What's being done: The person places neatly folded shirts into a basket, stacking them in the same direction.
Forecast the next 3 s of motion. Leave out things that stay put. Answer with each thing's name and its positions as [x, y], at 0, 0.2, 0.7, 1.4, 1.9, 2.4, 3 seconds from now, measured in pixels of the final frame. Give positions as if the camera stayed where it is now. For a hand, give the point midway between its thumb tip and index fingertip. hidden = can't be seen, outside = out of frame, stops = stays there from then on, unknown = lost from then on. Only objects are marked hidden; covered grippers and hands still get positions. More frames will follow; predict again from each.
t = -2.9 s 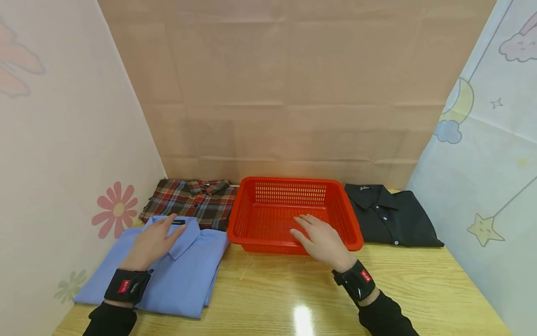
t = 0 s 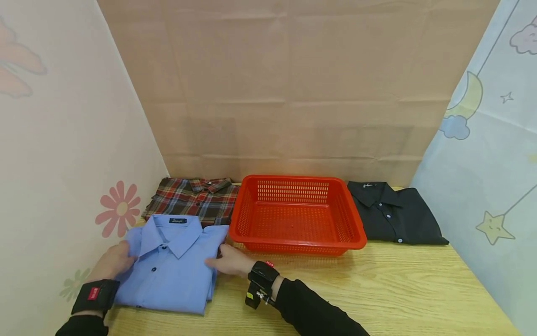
light blue folded shirt: [165, 263] [166, 263] [166, 260] [167, 251] [168, 238] [178, 228] [201, 216]
left hand: [128, 258] [129, 259] [130, 259] [131, 229] [132, 218] [134, 215] [156, 207]
right hand: [212, 264] [209, 265] [211, 250] [204, 238] [213, 225] [218, 222] [242, 204]

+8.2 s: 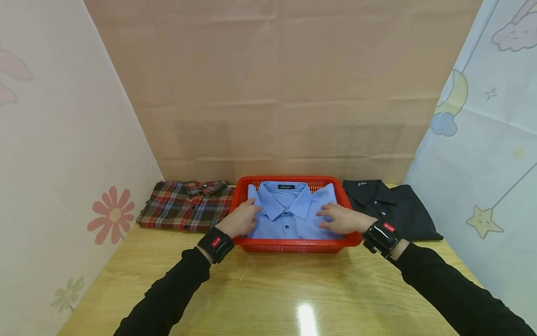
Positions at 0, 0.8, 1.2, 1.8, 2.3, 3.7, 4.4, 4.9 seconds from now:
left hand: [263, 218] [257, 234] [256, 234] [257, 238] [258, 239] [258, 214] [237, 214] [221, 217]
right hand: [323, 225] [328, 234] [330, 232] [331, 236] [333, 235] [324, 213] [292, 217] [261, 230]

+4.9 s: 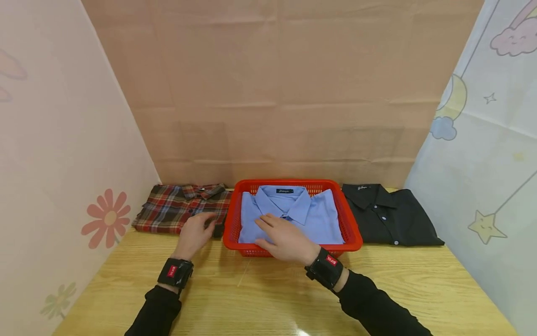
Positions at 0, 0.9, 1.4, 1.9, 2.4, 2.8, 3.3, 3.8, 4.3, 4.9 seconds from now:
red plaid folded shirt: [184, 209] [184, 209] [181, 213] [179, 220] [181, 220] [182, 220] [182, 221] [180, 226] [179, 232] [177, 233]
left hand: [218, 220] [192, 232] [188, 235] [187, 236] [158, 217] [140, 228] [142, 228] [139, 235] [141, 236] [145, 228]
right hand: [258, 234] [224, 259] [206, 279] [211, 275] [211, 250] [213, 241] [217, 237] [218, 237] [213, 240] [210, 239]

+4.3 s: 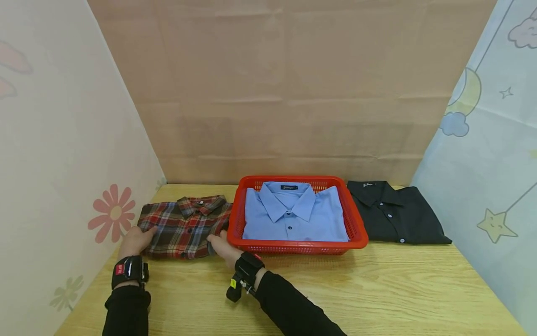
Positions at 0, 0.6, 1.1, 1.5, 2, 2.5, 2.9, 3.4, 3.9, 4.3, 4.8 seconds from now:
red plaid folded shirt: [184, 229] [182, 230] [179, 227] [176, 223] [177, 220] [182, 212] [190, 209] [207, 205] [229, 201] [248, 200] [275, 199]
left hand: [147, 233] [151, 225] [149, 216] [142, 207] [149, 202] [149, 196] [156, 193] [171, 186] [191, 185] [210, 186] [239, 186]
right hand: [217, 236] [214, 236] [210, 232] [203, 228] [205, 223] [211, 213] [223, 210] [243, 204] [270, 200] [289, 199] [317, 199]

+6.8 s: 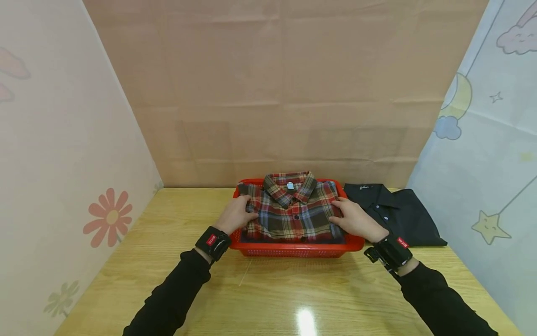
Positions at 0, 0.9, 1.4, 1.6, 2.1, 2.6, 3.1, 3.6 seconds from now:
right hand: [336, 211] [331, 215] [333, 222] [332, 224] [331, 204] [326, 206] [328, 204] [336, 203]

